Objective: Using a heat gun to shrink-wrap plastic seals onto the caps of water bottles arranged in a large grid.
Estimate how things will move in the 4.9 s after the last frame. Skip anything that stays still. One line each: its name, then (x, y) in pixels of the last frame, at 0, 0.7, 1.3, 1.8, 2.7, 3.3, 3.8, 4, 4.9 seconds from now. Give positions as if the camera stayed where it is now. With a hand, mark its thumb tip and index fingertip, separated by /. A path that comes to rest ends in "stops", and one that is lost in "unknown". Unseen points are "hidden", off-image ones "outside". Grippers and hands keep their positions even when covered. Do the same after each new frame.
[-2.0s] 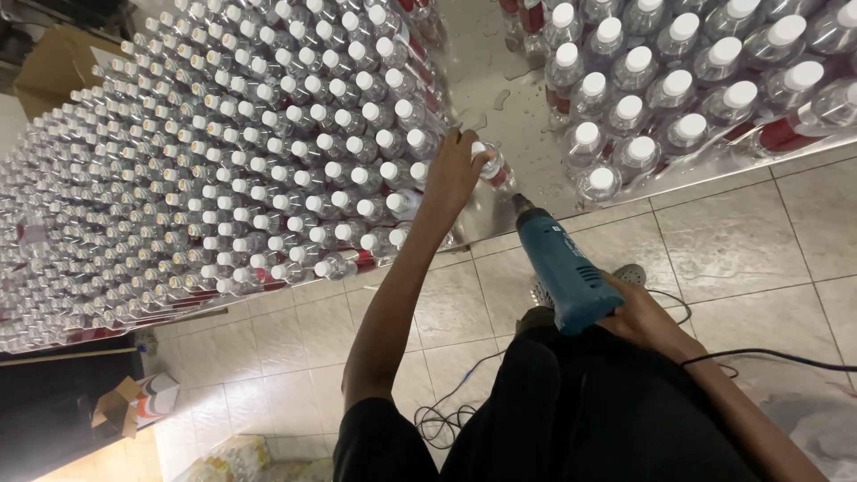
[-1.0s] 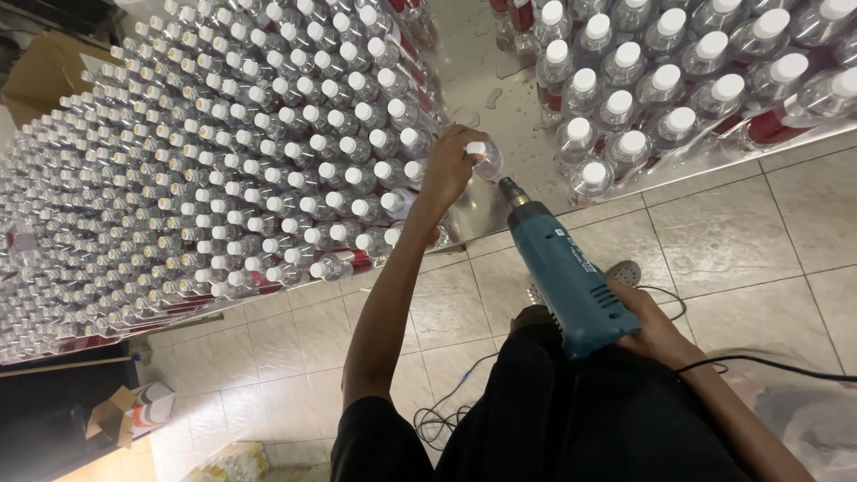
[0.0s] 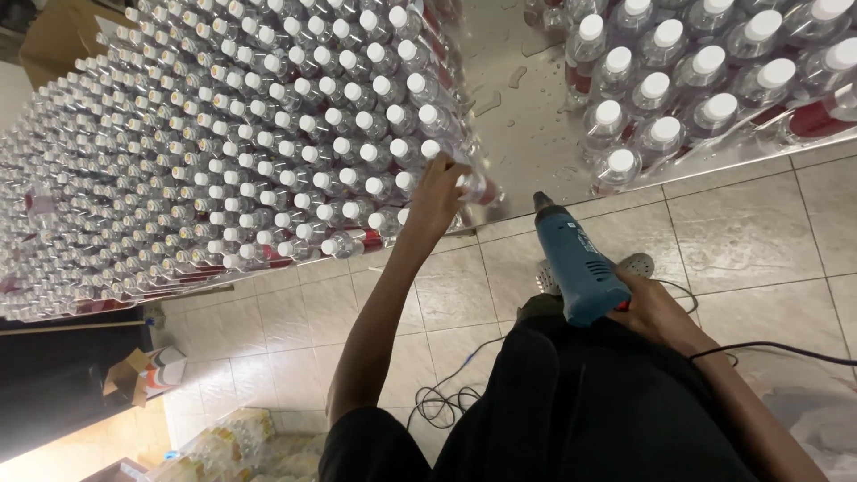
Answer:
teal heat gun: (578, 262) (578, 277) (589, 255) (587, 259) (571, 249) (565, 249) (545, 217) (536, 199) (527, 170)
clear bottle with white cap and red label: (478, 189) (459, 198) stops
clear bottle with white cap and red label: (603, 125) (605, 127) (517, 139) (513, 137) (512, 131) (511, 128) (479, 24) outside hidden
left hand: (465, 192)/(470, 174) (602, 126)/(632, 112) (498, 127)/(528, 109) (505, 120)/(517, 110) (514, 114)/(507, 104) (504, 119)/(502, 100) (453, 15)/(466, 2) outside unknown
right hand: (599, 317)/(606, 275) (608, 329)/(606, 304) (616, 316)/(612, 291) (605, 312)/(611, 307) (577, 307)/(585, 248) (584, 301)/(586, 255) (564, 271)/(565, 224) (543, 250)/(552, 210) (525, 220)/(547, 189)

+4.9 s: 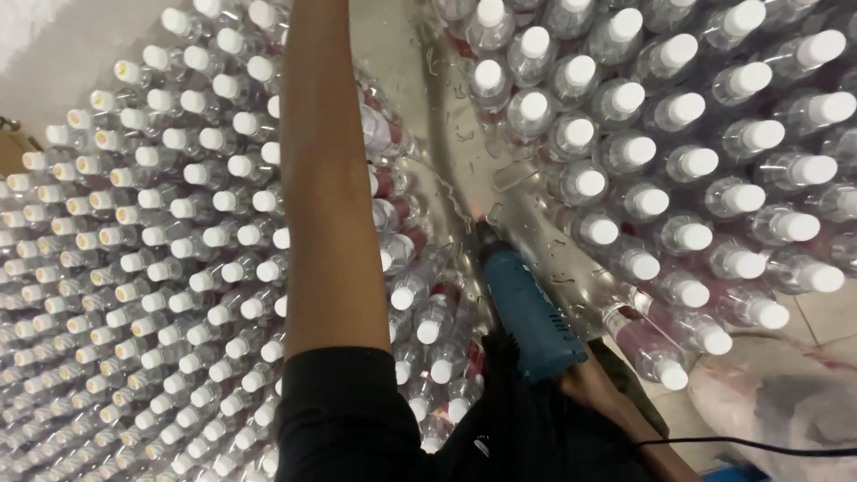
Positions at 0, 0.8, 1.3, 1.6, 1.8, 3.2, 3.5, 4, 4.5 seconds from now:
teal heat gun: (525, 305) (526, 305) (512, 293) (515, 295) (513, 289) (503, 302) (504, 301) (508, 300) (527, 290)
clear bottle with white cap and red label: hidden (437, 139) (444, 159) (442, 159) (443, 158) (347, 16) hidden hidden hidden
right hand: (541, 370)/(552, 323) (534, 365)/(540, 331) (532, 352)/(533, 326) (532, 354)/(536, 300) (528, 349)/(535, 293) (524, 358)/(520, 320) (525, 356)/(521, 324) (532, 358)/(527, 321) (529, 354)/(534, 304)

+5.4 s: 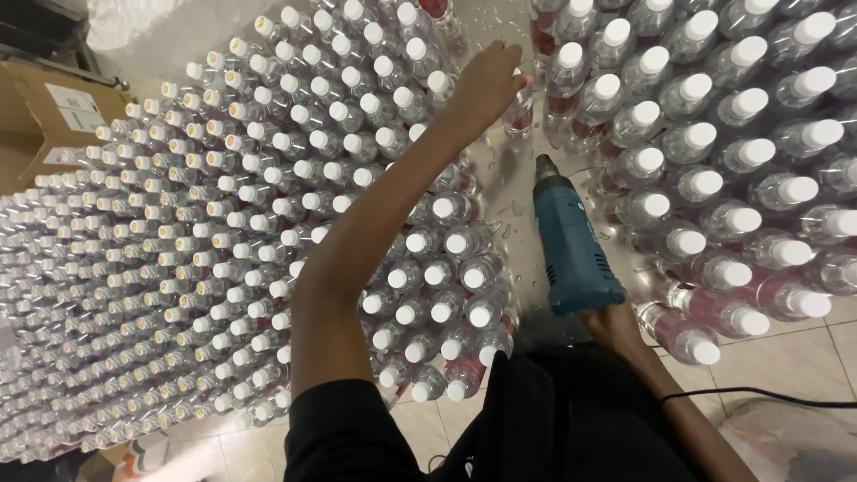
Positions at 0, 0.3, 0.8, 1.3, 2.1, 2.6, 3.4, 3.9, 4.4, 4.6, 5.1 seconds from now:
teal heat gun: (573, 244) (583, 253) (577, 249) (567, 255) (562, 261) (572, 258) (561, 258) (555, 258) (551, 264) (550, 267) (551, 273)
clear bottle with white cap and red label: (518, 104) (517, 102) (513, 96) (475, 43) hidden hidden hidden hidden hidden hidden hidden
clear bottle with white cap and red label: hidden hidden hidden hidden (539, 18) (507, 129) (511, 130) (510, 126) (509, 127) (494, 81) (457, 36)
left hand: (527, 77)/(511, 79) (519, 75)/(524, 85) (516, 67)/(512, 76) (494, 48)/(497, 58) (503, 35)/(519, 30) (497, 115)/(512, 110) (515, 109)/(505, 106) (507, 113)/(507, 98) (503, 112)/(504, 94) (484, 50)/(484, 57) (504, 34)/(541, 24)
right hand: (571, 311)/(580, 277) (577, 317)/(584, 284) (579, 313)/(583, 287) (581, 322)/(585, 294) (572, 322)/(581, 293) (575, 317)/(586, 281) (565, 316)/(578, 281) (563, 315)/(570, 275) (562, 321)/(580, 269) (568, 324)/(569, 291) (566, 327)/(569, 295)

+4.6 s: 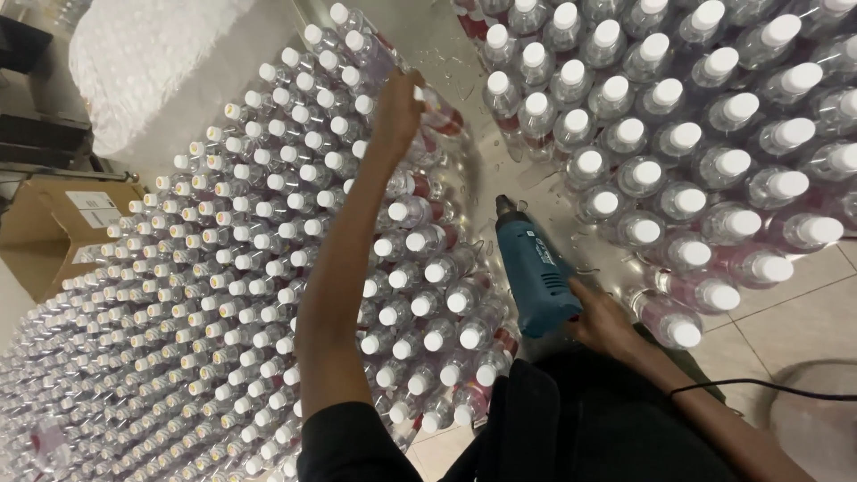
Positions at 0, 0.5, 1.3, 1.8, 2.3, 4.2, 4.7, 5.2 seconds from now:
teal heat gun: (534, 270) (535, 277) (551, 266) (570, 265) (566, 265) (564, 245) (560, 263) (605, 254)
clear bottle with white cap and red label: (438, 112) (398, 80) (398, 80) (398, 80) (398, 80) hidden hidden hidden
clear bottle with white cap and red label: (503, 103) (503, 103) (479, 157) (476, 152) (476, 154) hidden hidden hidden
left hand: (422, 88)/(423, 94) (437, 70)/(468, 54) (470, 153)/(484, 139) (464, 151)/(478, 127) (458, 148)/(478, 130) unknown
right hand: (563, 323)/(557, 290) (560, 327)/(557, 295) (570, 316)/(571, 297) (581, 312)/(587, 305) (572, 313)/(581, 300) (572, 300)/(589, 294) (569, 314)/(587, 320) (610, 317)/(607, 307)

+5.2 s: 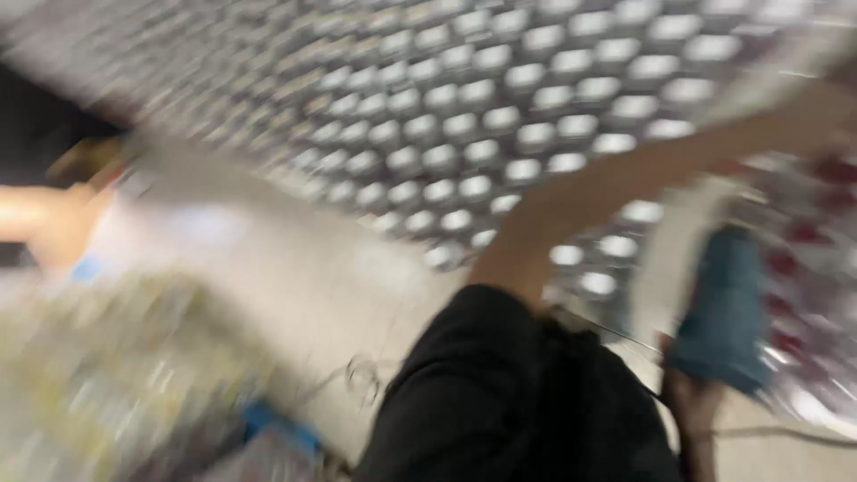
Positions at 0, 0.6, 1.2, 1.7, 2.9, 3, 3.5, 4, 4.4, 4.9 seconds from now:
teal heat gun: (726, 308) (693, 298) (710, 305) (693, 294) (689, 304) (692, 306) (705, 305) (693, 295) (690, 292) (687, 291)
clear bottle with white cap and red label: outside outside outside outside (826, 161) (799, 163) (796, 165) (771, 163) (775, 158) (746, 154)
left hand: outside (806, 122)/(798, 133) (779, 136)/(798, 122) (775, 130)/(782, 114) (810, 143)/(848, 144) (787, 148)/(826, 148) (812, 150)/(823, 151) (770, 142)/(801, 140) (780, 145)/(785, 130) (742, 140)/(755, 126)
right hand: (668, 350)/(671, 342) (650, 336)/(678, 321) (675, 336)/(688, 331) (669, 334)/(672, 343) (658, 351)/(710, 324) (650, 350)/(696, 328) (660, 349)/(676, 345) (659, 335)/(676, 338) (656, 341)/(707, 310) (657, 346)/(693, 321)

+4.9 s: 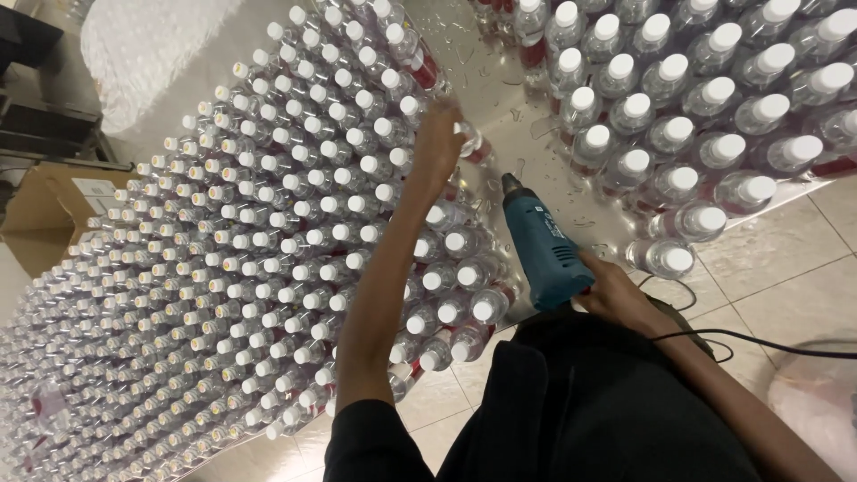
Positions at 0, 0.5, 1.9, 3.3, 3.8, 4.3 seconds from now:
teal heat gun: (544, 246) (542, 249) (560, 250) (556, 249) (552, 282) (581, 290)
clear bottle with white cap and red label: (530, 33) (530, 33) (491, 139) (466, 181) hidden hidden
clear bottle with white cap and red label: (566, 80) (566, 80) (566, 80) (566, 80) (578, 115) (534, 159)
left hand: (464, 137)/(461, 123) (489, 72)/(513, 40) (497, 114)/(479, 105) (462, 178)/(461, 166) (539, 126)/(593, 101) (536, 129)/(521, 128)
right hand: (570, 300)/(569, 261) (564, 299)/(560, 255) (576, 303)/(577, 280) (573, 302)/(580, 258) (568, 333)/(568, 285) (594, 341)/(604, 290)

